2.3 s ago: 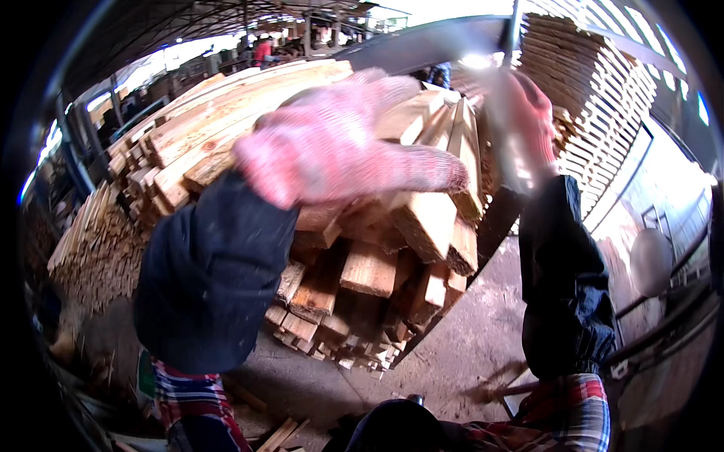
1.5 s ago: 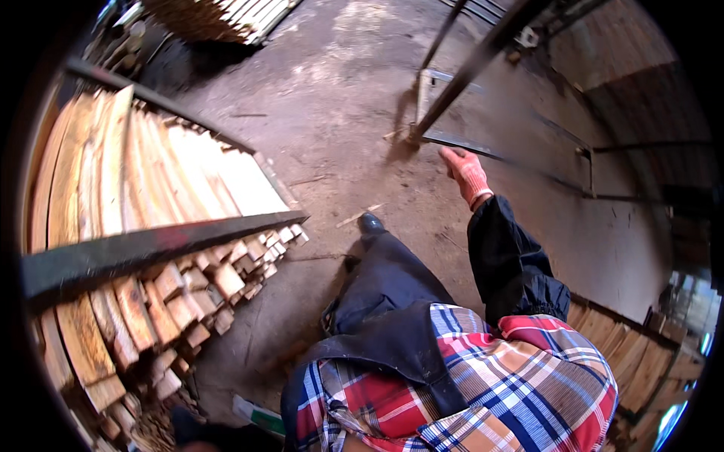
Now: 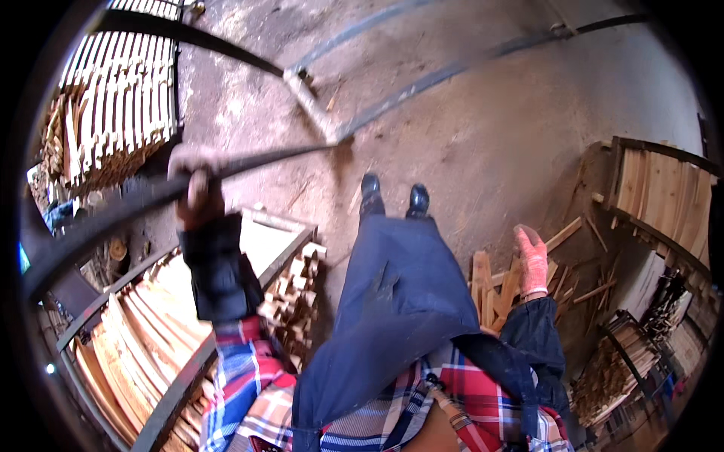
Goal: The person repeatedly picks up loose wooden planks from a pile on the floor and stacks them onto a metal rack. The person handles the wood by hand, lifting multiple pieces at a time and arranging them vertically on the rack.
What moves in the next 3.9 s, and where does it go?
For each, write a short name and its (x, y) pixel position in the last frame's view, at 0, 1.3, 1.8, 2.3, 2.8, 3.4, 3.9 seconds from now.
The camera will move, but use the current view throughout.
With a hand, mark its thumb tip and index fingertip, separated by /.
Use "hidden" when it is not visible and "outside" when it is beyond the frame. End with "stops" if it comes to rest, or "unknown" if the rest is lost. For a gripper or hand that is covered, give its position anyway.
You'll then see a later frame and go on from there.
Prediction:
wheeled metal rack: (430, 54) (500, 46) (533, 50) (596, 95) (627, 128) (515, 115) (456, 176)
left hand: (200, 170)/(198, 171) (360, 142)/(365, 150) (555, 171)/(546, 175) (572, 219)/(561, 224) (585, 209)/(575, 209) (575, 238)/(569, 236) (507, 299)/(506, 293)

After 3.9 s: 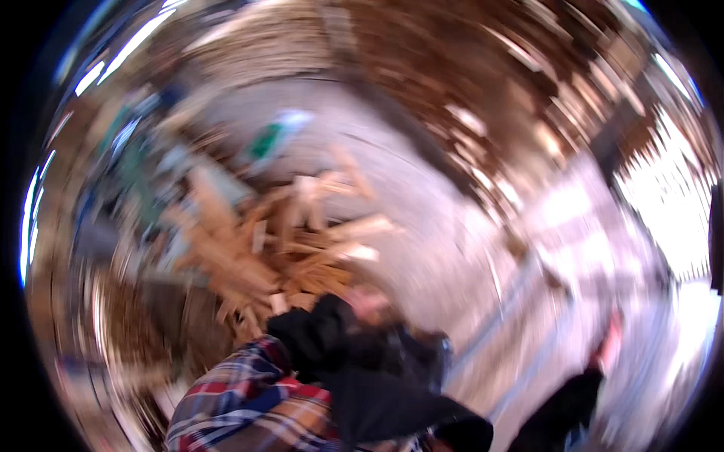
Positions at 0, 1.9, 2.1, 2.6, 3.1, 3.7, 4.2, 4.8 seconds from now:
wheeled metal rack: (509, 345) (516, 338) (520, 341) (522, 276) (472, 368) stops
bundle of wide wooden planks: hidden hidden hidden hidden hidden (277, 246) (277, 246) (296, 247)
left hand: (387, 311)/(384, 313) (313, 79)/(311, 71) (309, 36)/(306, 35) (276, 59)/(286, 63) (369, 270)/(368, 269) (440, 297)/(442, 297) (293, 263)/(288, 273) (324, 243)/(330, 248)
right hand: (610, 317)/(612, 307) (674, 245)/(664, 243) (672, 261)/(665, 254) (621, 208)/(618, 209) (503, 227)/(501, 241) (471, 200)/(475, 206) (304, 248)/(312, 245) (321, 228)/(328, 237)

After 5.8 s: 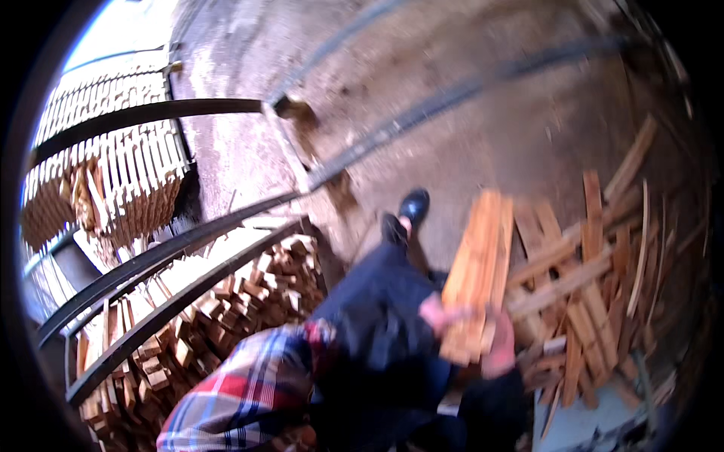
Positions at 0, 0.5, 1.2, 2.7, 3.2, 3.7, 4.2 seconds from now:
bundle of wide wooden planks: (477, 277) (289, 132) (283, 140) stops
bundle of narrow pale planks: hidden hidden (547, 277) (514, 259) (350, 127) (307, 121) (293, 119)
left hand: (473, 311)/(462, 305) (314, 210)/(306, 205) (511, 234)/(539, 213) (490, 297)/(482, 281) (373, 214)/(353, 189) (335, 125)/(325, 125) (391, 138)/(387, 124)
right hand: (495, 306)/(476, 300) (307, 192)/(321, 169) (483, 273)/(505, 294) (518, 270)/(504, 259) (349, 170)/(361, 147) (299, 256)/(308, 236) (376, 192)/(406, 193)

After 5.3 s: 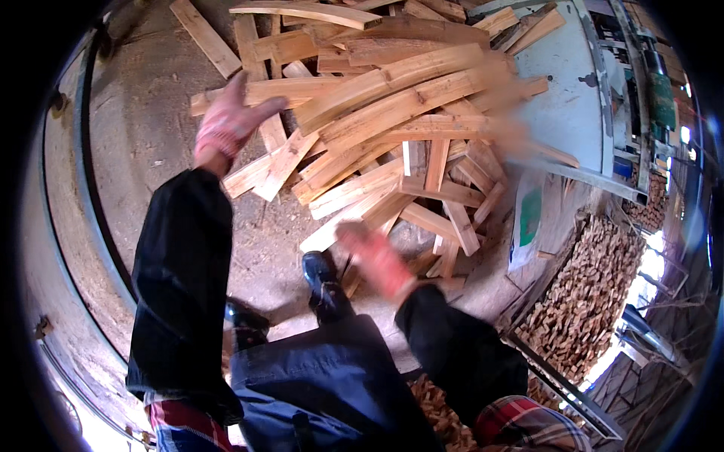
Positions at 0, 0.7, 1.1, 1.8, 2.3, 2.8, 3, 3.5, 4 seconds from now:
bundle of knotty wooden planks: (390, 102) (391, 210) (258, 292) (131, 376) (151, 364) (158, 362) stops
left hand: (278, 104)/(237, 76) (370, 320)/(346, 291) (265, 365)/(276, 355) (204, 408)/(198, 388) (199, 374)/(207, 361) (204, 379)/(214, 376) (217, 336)/(223, 330) (322, 153)/(291, 126) (333, 166)/(323, 153)
right hand: (337, 248)/(334, 235) (377, 285)/(371, 276) (268, 339)/(268, 339) (164, 401)/(167, 377) (175, 353)/(157, 334) (216, 328)/(223, 304) (304, 233)/(326, 223) (358, 192)/(363, 198) (366, 180)/(357, 183)

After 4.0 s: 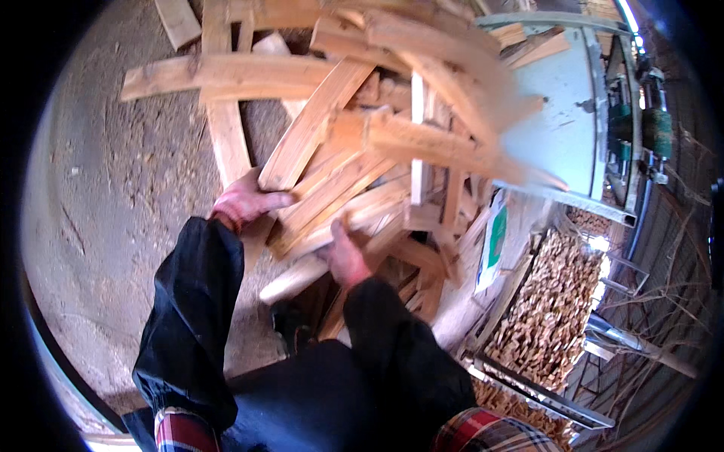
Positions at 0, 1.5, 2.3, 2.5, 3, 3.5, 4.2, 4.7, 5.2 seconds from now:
bundle of uneven wooden planks: (334, 181) outside hidden hidden hidden hidden hidden hidden hidden
single tan wooden plank: hidden hidden hidden hidden (438, 151) (451, 132) (601, 361) hidden hidden
short wide wooden plank: hidden hidden hidden hidden hidden hidden hidden (489, 182) (458, 190)
bundle of long wooden planks: hidden hidden hidden hidden hidden hidden hidden (462, 275) (421, 262)
left hand: (297, 202)/(279, 180) (220, 449)/(226, 419) unknown
right hand: (338, 220)/(321, 220) (237, 435)/(243, 426) unknown

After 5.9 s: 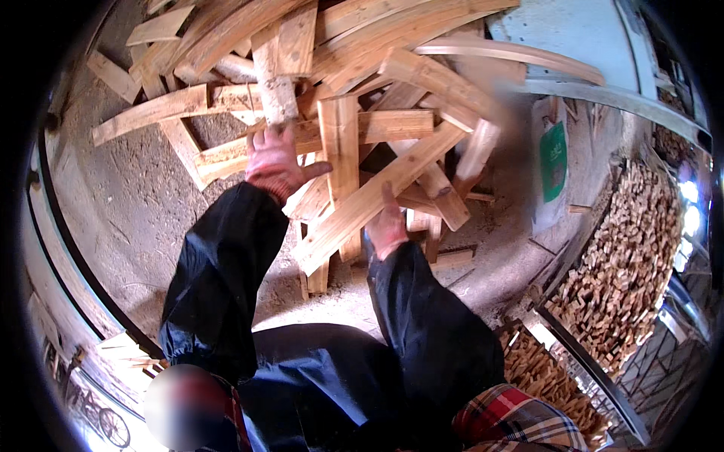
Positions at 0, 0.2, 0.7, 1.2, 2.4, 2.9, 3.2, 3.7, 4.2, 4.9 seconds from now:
bundle of long wooden planks: (379, 198) (369, 213) (360, 173) (383, 168) (359, 247) (212, 341) (189, 342) (89, 334) (109, 331) (109, 331)
left hand: (324, 171)/(291, 118) (320, 156)/(292, 117) (310, 182)/(280, 166) (372, 161)/(338, 132) (347, 270)/(339, 238) (179, 351)/(198, 333) (168, 366)/(187, 338) (87, 352)/(98, 354) (141, 355)/(141, 355) (283, 208)/(260, 181)
right hand: (379, 194)/(373, 184) (366, 219)/(363, 213) (340, 222)/(360, 204) (387, 191)/(376, 182) (396, 221)/(364, 224) (192, 322)/(203, 323) (166, 342)/(179, 330) (85, 364)/(79, 342) (169, 346)/(161, 328) (324, 225)/(328, 223)

